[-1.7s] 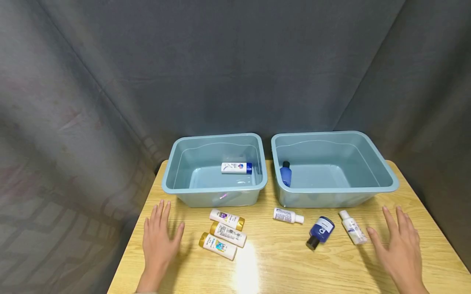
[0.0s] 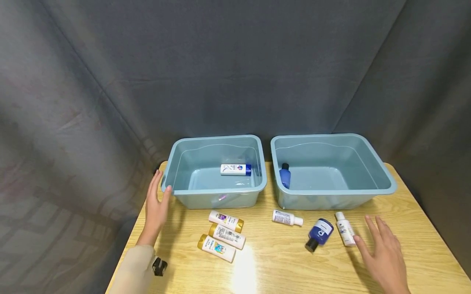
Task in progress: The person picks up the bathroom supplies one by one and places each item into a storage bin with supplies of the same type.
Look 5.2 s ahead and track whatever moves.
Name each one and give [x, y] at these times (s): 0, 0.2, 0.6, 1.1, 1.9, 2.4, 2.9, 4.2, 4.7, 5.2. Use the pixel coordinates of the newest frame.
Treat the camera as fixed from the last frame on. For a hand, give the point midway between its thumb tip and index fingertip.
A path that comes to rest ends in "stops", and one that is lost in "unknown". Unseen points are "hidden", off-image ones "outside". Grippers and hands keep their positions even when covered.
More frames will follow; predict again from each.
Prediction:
right hand: [369, 228] [367, 227] [365, 227] [351, 229] [318, 237] [301, 242] [287, 246] [245, 252] [229, 255] [221, 253]

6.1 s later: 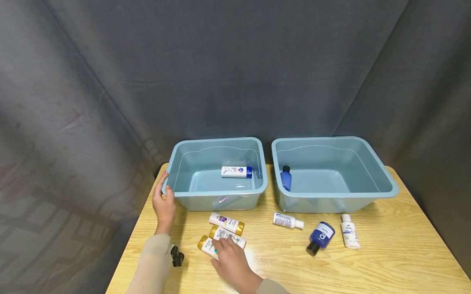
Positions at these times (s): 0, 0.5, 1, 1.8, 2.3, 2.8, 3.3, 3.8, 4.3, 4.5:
white gold-capped bottle with blue label: [216, 250] [215, 251] [214, 252] [214, 245] [214, 236] [215, 229] [219, 218] [220, 205] [222, 192] hidden
right hand: [214, 255] [214, 256] [215, 255] [215, 248] [216, 241] [219, 233] [222, 221] [222, 208] [224, 195] unknown

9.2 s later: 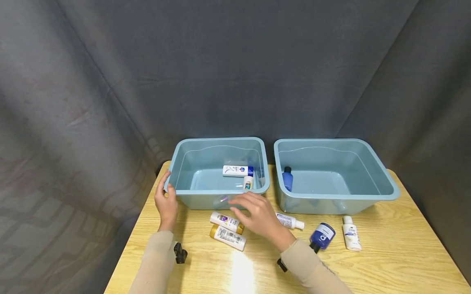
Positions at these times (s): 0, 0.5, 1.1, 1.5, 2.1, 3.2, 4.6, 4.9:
right hand: [232, 208] [231, 222] [228, 233] stops

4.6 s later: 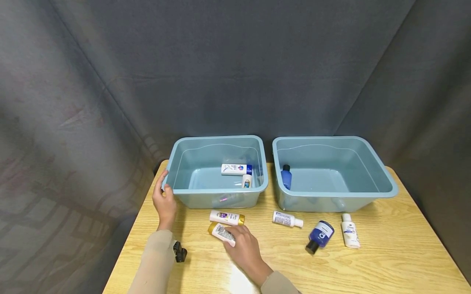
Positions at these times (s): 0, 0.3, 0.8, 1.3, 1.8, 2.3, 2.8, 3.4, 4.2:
white gold-capped bottle with purple label: [225, 236] [224, 233] [221, 231] [219, 228] [218, 220] [221, 208] [222, 200] [224, 186] [226, 177]
right hand: [227, 237] [226, 235] [223, 234] [220, 230] [220, 223] [223, 211] [225, 203] [227, 188] [227, 179]

